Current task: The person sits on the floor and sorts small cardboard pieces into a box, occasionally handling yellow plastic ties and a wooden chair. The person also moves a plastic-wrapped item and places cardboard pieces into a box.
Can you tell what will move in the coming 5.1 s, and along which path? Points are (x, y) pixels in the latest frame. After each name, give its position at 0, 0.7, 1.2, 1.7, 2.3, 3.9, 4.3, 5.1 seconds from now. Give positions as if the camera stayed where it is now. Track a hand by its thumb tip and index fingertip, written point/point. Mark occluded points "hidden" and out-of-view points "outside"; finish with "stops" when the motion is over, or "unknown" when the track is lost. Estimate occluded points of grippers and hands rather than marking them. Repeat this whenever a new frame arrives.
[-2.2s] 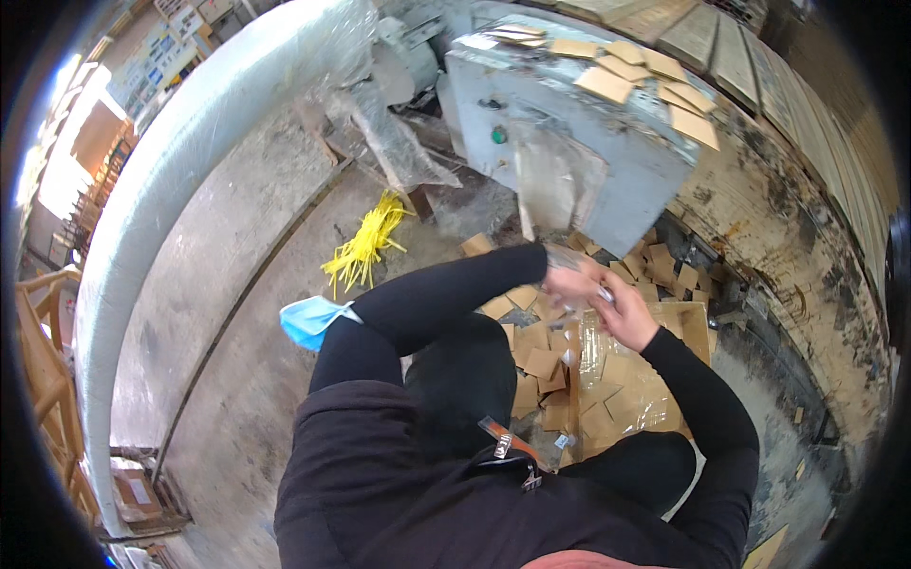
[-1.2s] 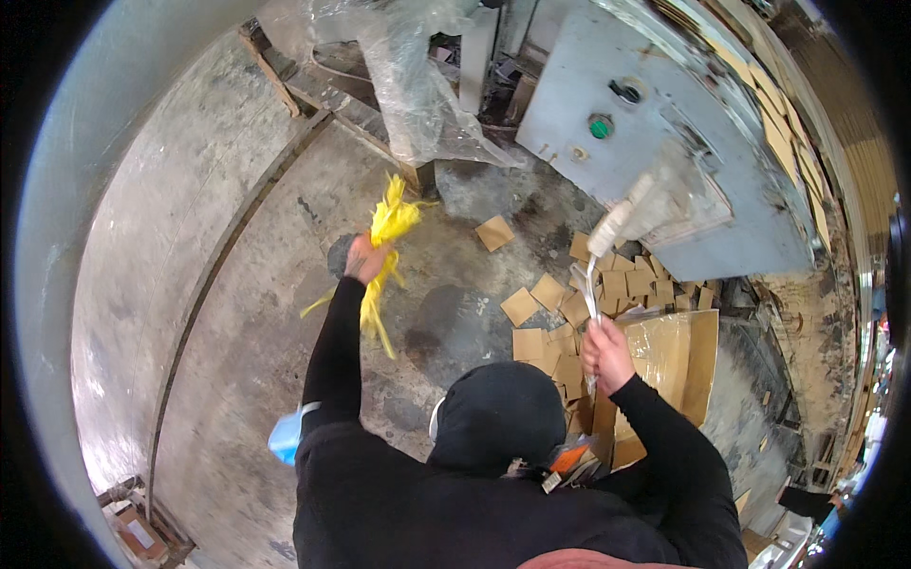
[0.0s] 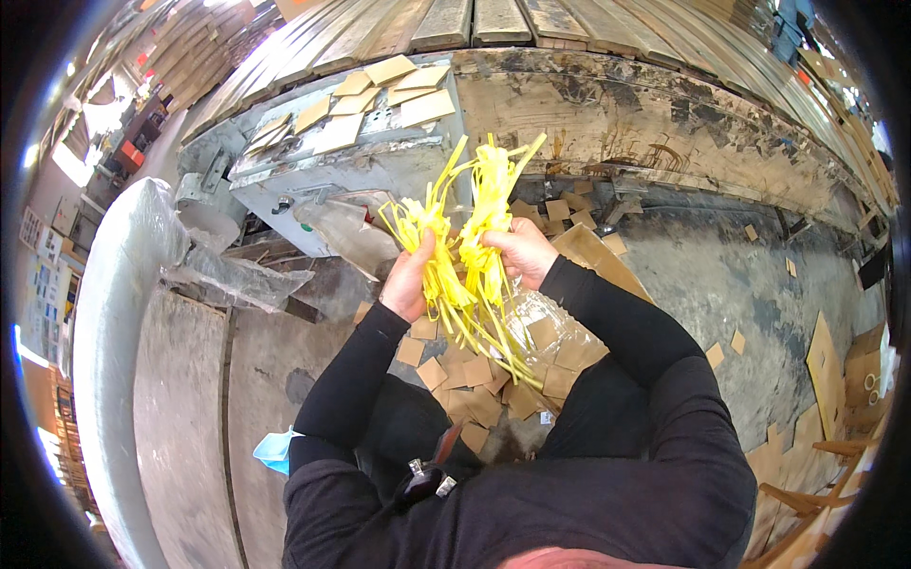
bundle of yellow plastic ties: (463, 253) (428, 276) (448, 279) (440, 285) (428, 271) (439, 264) (475, 310) (520, 315)
white plastic strap: hidden (549, 181) (439, 244) (446, 262) (467, 246) (524, 289) (550, 233) (508, 313)
left hand: (425, 231)/(452, 231) (458, 281)/(460, 272) (476, 301)/(470, 285) (444, 242)/(468, 267) (425, 237)/(444, 254) (413, 250)/(435, 253) (496, 322)/(489, 317) (501, 280)/(507, 288)
right hand: (477, 240)/(465, 235) (552, 176)/(528, 190) (458, 275)/(468, 280) (462, 280)/(473, 271) (496, 240)/(502, 256) (656, 301)/(652, 313) (599, 157)/(600, 171) (566, 281)/(569, 290)

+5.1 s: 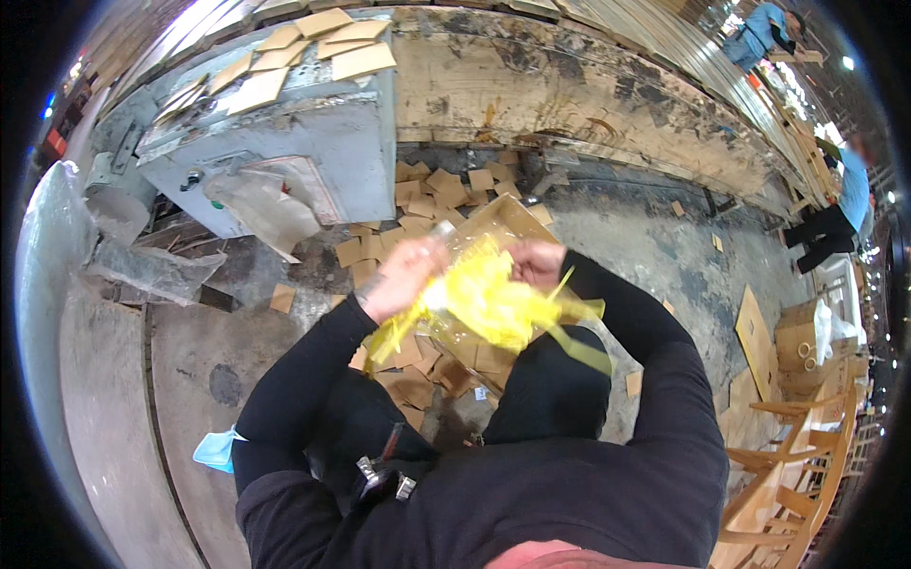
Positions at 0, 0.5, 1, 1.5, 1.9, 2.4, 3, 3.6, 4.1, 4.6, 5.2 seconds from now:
bundle of yellow plastic ties: (470, 294) (387, 231) (438, 270) (440, 293) (449, 290) (454, 294) (460, 274) (417, 291) (406, 268) (374, 245) (432, 220)
white plastic strap: (438, 289) (394, 269) (419, 248) (434, 274) (435, 256) (438, 258) (428, 242) (428, 252) (387, 266) (353, 238) (418, 232)
left hand: (431, 253)/(437, 263) (374, 219)/(388, 227) (416, 234)/(418, 238) (432, 259)/(425, 247) (435, 241)/(427, 249) (418, 231)/(425, 224) (410, 231)/(415, 224) (405, 236)/(412, 245) (367, 228)/(390, 225) (323, 203)/(350, 211) (419, 251)/(404, 208)
right hand: (498, 253)/(501, 262) (441, 329)/(444, 338) (466, 195)/(453, 205) (424, 236)/(411, 237) (441, 217)/(419, 218) (437, 220)/(427, 238) (432, 222)/(422, 221) (432, 238)/(424, 244) (417, 232)/(428, 222) (399, 263)/(408, 232) (422, 278)/(414, 230)

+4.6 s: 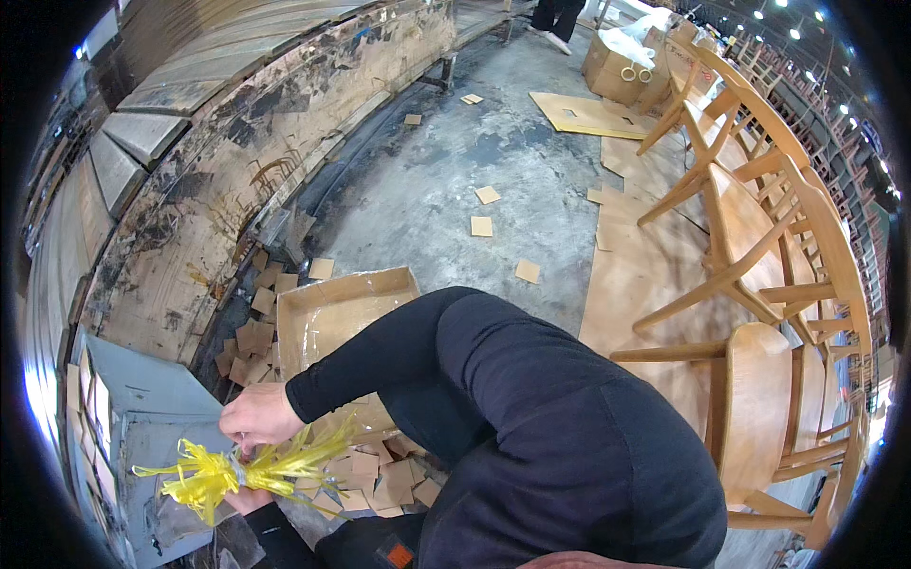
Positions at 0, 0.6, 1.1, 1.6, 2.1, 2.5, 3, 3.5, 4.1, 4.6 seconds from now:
bundle of yellow plastic ties: (238, 472) (244, 407) outside outside stops
white plastic strap: (236, 468) (244, 430) hidden hidden hidden hidden hidden hidden hidden hidden
shallow open cardboard box: (346, 341) (346, 341) (346, 341) (364, 354) (377, 264) (400, 236) stops
small cardboard square: (281, 523) (281, 523) (281, 523) (280, 517) (296, 511) hidden hidden hidden hidden hidden
bunch of cardboard squares: hidden hidden hidden hidden hidden (370, 418) (367, 401) (340, 366) (380, 233) (380, 233)
left hand: (206, 464)/(222, 446) (258, 441)/(224, 425) outside (290, 507)/(278, 513) (304, 504)/(293, 506) (356, 417)/(342, 424) (364, 406)/(342, 440) (351, 356)/(341, 365) (357, 380)/(311, 381) (362, 392)/(334, 352)
right hand: (261, 460)/(241, 439) (287, 442)/(247, 424) (319, 448)/(287, 455) (378, 450)/(379, 412) (400, 349)/(403, 335) (401, 297)/(392, 281) (374, 414)/(365, 378) (359, 372)/(345, 350) (385, 373)/(353, 344) (387, 376)/(361, 365)

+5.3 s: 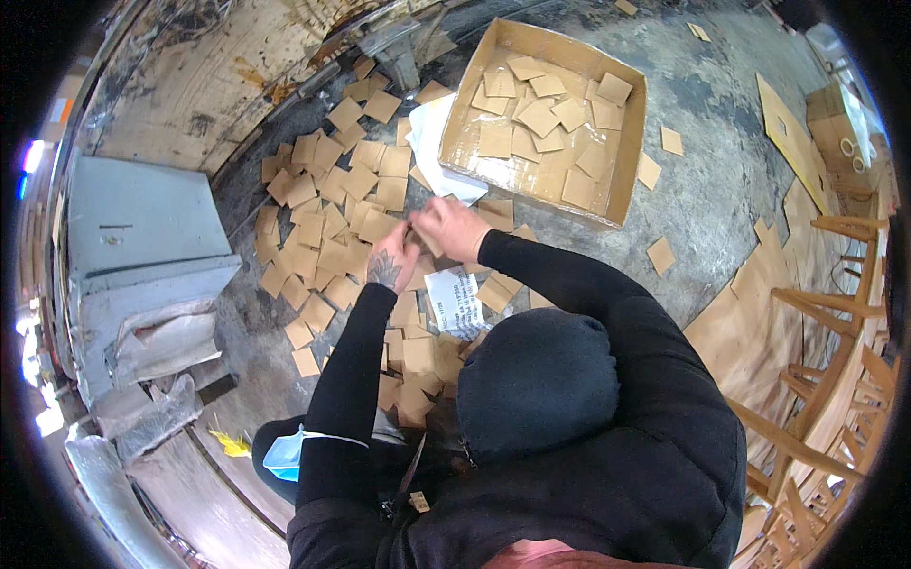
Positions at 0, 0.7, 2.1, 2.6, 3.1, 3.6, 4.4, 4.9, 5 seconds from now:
small cardboard square: (660, 255) (660, 255) (660, 255) (660, 255) (646, 276) (584, 151) hidden hidden hidden
small cardboard square: (648, 171) (648, 171) (648, 171) (648, 171) (648, 171) (648, 171) (636, 175) (657, 152) (666, 136)
bunch of cardboard squares: (421, 236) (528, 109) hidden hidden hidden hidden hidden hidden hidden
left hand: (412, 241)/(409, 219) (465, 300)/(440, 255) (495, 252)/(482, 221) (486, 302)/(487, 287) (470, 314)/(462, 306) (469, 206)/(454, 184) (429, 270)/(422, 247) (408, 289)/(400, 268) (396, 285)/(386, 267)
right hand: (434, 236)/(415, 217) (479, 269)/(466, 204) (517, 295)/(522, 252) (567, 154)/(603, 116) (644, 240)/(658, 237) (602, 304)/(601, 270) (632, 175)/(647, 159) (658, 141)/(682, 148) (668, 120)/(680, 128)

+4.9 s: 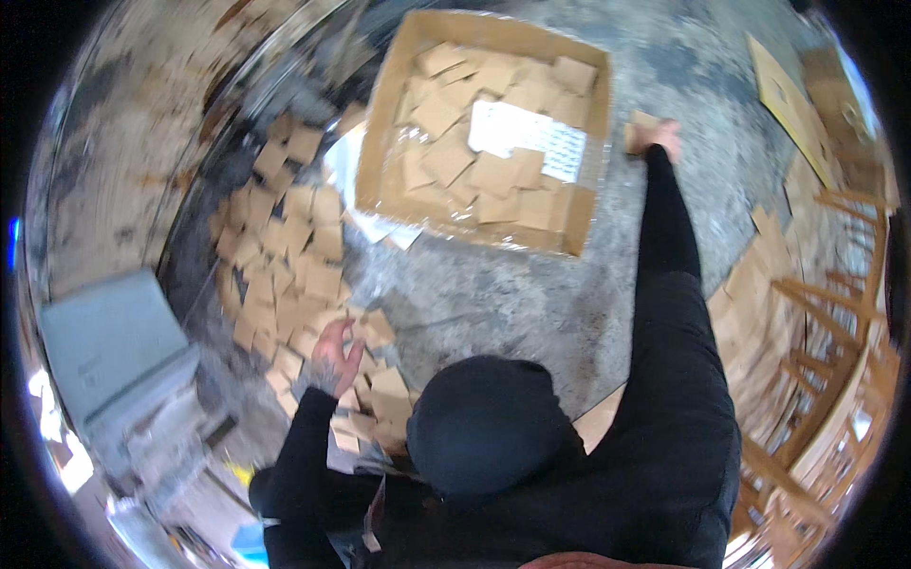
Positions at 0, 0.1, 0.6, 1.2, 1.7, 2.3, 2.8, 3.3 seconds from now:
bunch of cardboard squares: hidden hidden (298, 302) (330, 300) (409, 194) (455, 163) hidden hidden
bunch of cardboard squares: hidden hidden hidden hidden hidden (394, 339) (416, 331) (397, 326)
left hand: (360, 342)/(349, 320) (350, 335)/(338, 317) (290, 322)/(268, 342) (323, 298)/(324, 307) (308, 299)/(295, 291) (337, 279)/(308, 270) (396, 348)/(373, 316) (397, 350)/(382, 316)
right hand: (635, 124)/(664, 128) (645, 102)/(661, 108) (306, 258)/(300, 201) (332, 304)/(327, 280) (391, 205)/(393, 173) (379, 305)/(373, 288) (432, 294)/(428, 264) (420, 332)/(416, 304)

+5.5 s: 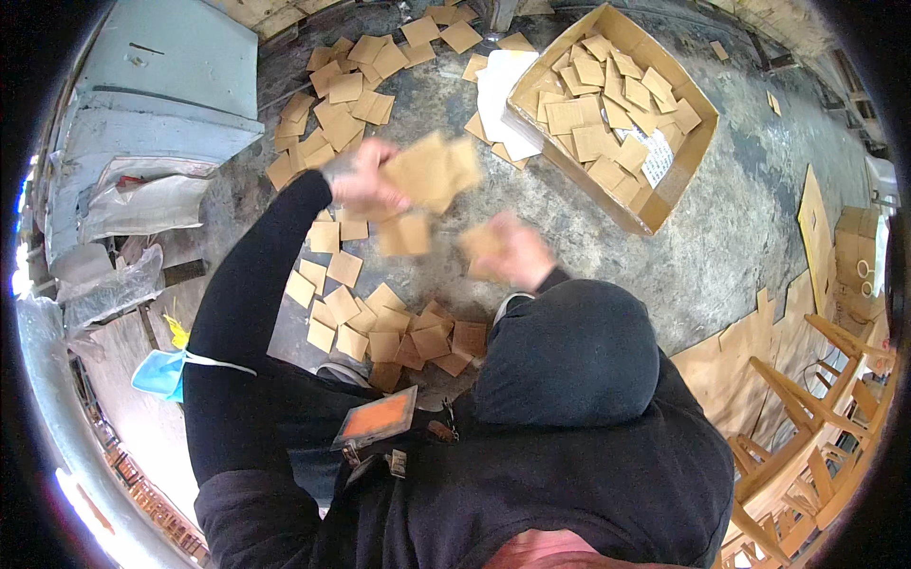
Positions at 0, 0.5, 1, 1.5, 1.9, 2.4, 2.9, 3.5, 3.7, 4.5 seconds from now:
shallow open cardboard box: (612, 118) (612, 118) (612, 118) (612, 118) (612, 118) (612, 118) (612, 118) (612, 118) (612, 118) (543, 227)
bunch of cardboard squares: (427, 174) (593, 93) hidden hidden hidden hidden hidden hidden hidden hidden
bunch of cardboard squares: (434, 334) (434, 334) (434, 325) (516, 194) hidden hidden hidden hidden hidden hidden
small cardboard square: (363, 177) (363, 177) (363, 177) (363, 177) (363, 177) (379, 180) (368, 215) (380, 303) (410, 260) (504, 275)
left hand: (398, 217)/(404, 183) (455, 292)/(452, 270) (424, 331)/(422, 319) (501, 209)/(471, 174) (292, 258)/(285, 242) (290, 240)/(286, 218) (332, 237)/(322, 194) (330, 229)/(327, 201) (331, 229)/(326, 202) (345, 218)/(335, 188)
right hand: (489, 268)/(493, 240) (481, 294)/(476, 277) (455, 323)/(449, 318) (542, 169)/(543, 166) (512, 123)/(505, 95) (381, 187)/(390, 162) (369, 231)/(382, 209) (385, 300)/(391, 284) (412, 258)/(432, 258) (498, 270)/(526, 256)

